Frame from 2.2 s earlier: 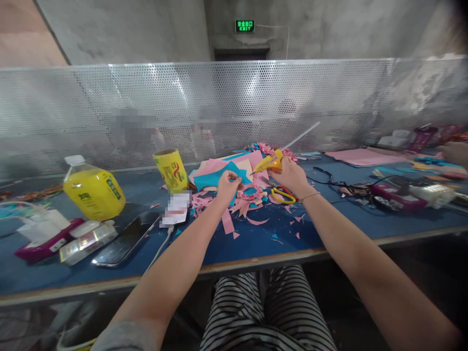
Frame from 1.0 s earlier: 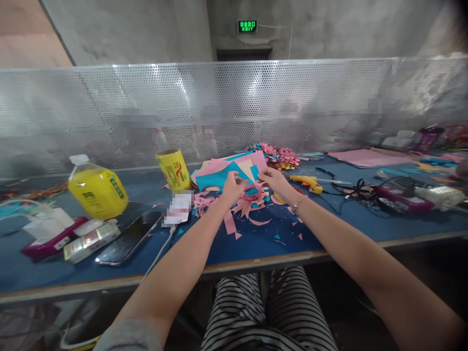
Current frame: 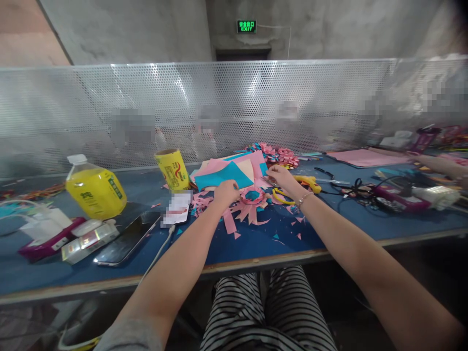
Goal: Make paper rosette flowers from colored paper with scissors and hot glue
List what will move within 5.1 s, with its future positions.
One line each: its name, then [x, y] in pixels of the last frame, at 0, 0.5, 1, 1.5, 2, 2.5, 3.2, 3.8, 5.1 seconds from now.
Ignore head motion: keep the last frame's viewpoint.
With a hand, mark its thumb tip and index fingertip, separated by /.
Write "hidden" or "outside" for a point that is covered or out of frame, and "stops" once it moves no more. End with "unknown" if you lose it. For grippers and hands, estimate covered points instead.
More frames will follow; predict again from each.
pink and blue paper rosette: [251, 200] [251, 199] [249, 188] [244, 172] [258, 180] [258, 183] [251, 179] [252, 188] [253, 189]
small blue paper strip: [263, 169] [263, 168] [268, 164] [275, 158] [273, 158] [273, 160] [251, 171] hidden hidden
left hand: [235, 191]/[238, 190] [246, 192]/[242, 199] [240, 182]/[240, 184] [233, 173]/[238, 173] [248, 180]/[249, 175] [250, 185]/[244, 186] [240, 178]/[243, 179] [249, 181]/[245, 182] [251, 182]/[247, 183]
right hand: [263, 172]/[269, 173] [264, 171]/[270, 173] [268, 166]/[274, 169] [275, 161]/[282, 165] [271, 161]/[275, 167] [272, 163]/[274, 167] [262, 174]/[257, 175] [262, 176]/[257, 174] [259, 174]/[253, 173]

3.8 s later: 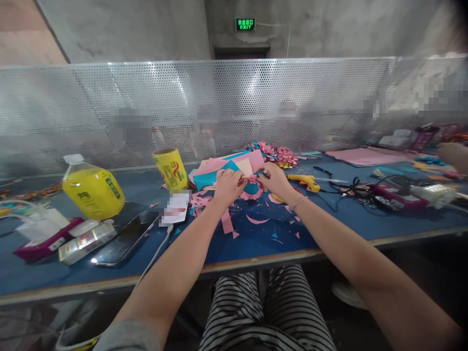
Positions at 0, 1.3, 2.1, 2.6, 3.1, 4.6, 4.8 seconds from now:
pink and blue paper rosette: [251, 187] [251, 188] [251, 183] [247, 179] [246, 178] [252, 173] [253, 173]
right hand: [261, 175]/[255, 174] [258, 173]/[251, 173] [260, 170]/[253, 176] [255, 184]/[247, 178] [252, 184]/[246, 180] [256, 175]/[258, 166] [259, 172]/[265, 165]

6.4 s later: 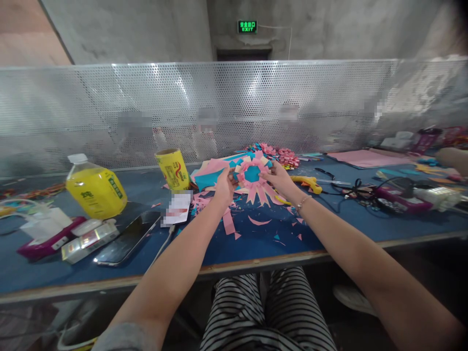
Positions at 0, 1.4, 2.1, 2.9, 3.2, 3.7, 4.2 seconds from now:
pink and blue paper rosette: [252, 175] [256, 173] [258, 172] [260, 172] [262, 174] [260, 168] [259, 168]
left hand: [230, 163]/[237, 169] [239, 175]/[237, 165] [246, 173]/[238, 167] [249, 176]/[243, 166] [266, 189]/[258, 169] [260, 186]/[257, 168] [260, 188]/[260, 171]
right hand: [258, 175]/[264, 166] [261, 176]/[267, 166] [262, 175]/[268, 164] [263, 174]/[271, 165] [265, 171]/[276, 168] [269, 169]/[276, 171] [268, 171]/[276, 173]

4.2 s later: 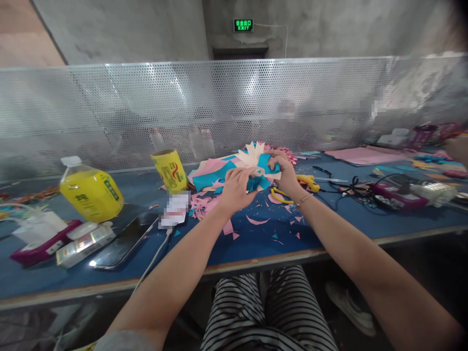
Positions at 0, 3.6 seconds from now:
pink and blue paper rosette: [256, 168] [252, 199]
left hand: [257, 187]/[257, 170] [235, 197]/[232, 189]
right hand: [265, 170]/[273, 172] [254, 195]/[254, 186]

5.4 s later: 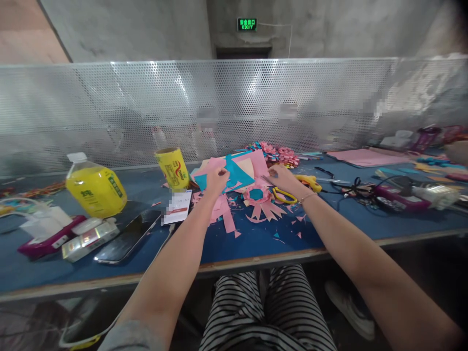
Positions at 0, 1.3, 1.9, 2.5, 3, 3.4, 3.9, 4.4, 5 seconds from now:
yellow hot glue gun: [308, 180] [280, 156] [275, 157] [275, 157] [275, 158] [275, 159] [272, 158] stops
small blue paper strip: [229, 163] [246, 170] [248, 171] [249, 171] [248, 171] stops
left hand: [228, 174]/[230, 176] [244, 179]/[244, 180] [246, 180]/[246, 182] [246, 180]/[245, 182] [246, 177]/[243, 181] [245, 176]/[241, 179] stops
right hand: [270, 177]/[268, 173] [275, 168]/[280, 159] [275, 169]/[279, 160] [277, 169]/[279, 161] [273, 170]/[280, 160] [272, 170]/[279, 160] [268, 170]/[275, 160] [271, 170]/[275, 163] [273, 170]/[275, 163]

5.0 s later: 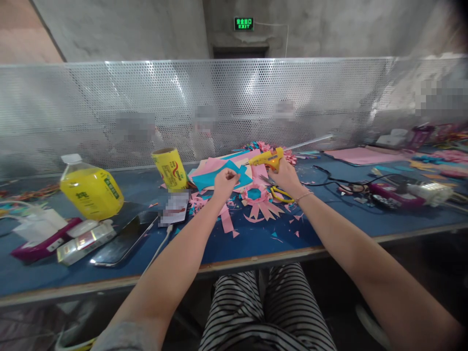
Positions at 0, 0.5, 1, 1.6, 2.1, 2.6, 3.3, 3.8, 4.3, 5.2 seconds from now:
yellow hot glue gun: [268, 158] [267, 157] [268, 161] [275, 161] [279, 160] [299, 174] stops
small blue paper strip: [242, 171] [240, 170] [229, 167] [224, 171] [220, 174] [234, 176] [243, 168] [248, 168] [260, 175] [257, 170]
left hand: [240, 175]/[236, 178] [239, 174]/[235, 176] [228, 170]/[226, 173] unknown
right hand: [270, 169]/[272, 162] [271, 170]/[272, 162] [270, 171]/[274, 162] [272, 170]/[279, 161] [276, 169]/[283, 161] [293, 178]/[296, 175] [250, 177]/[251, 174] [249, 176]/[253, 176] [262, 178]/[265, 179] [258, 174]/[261, 174]

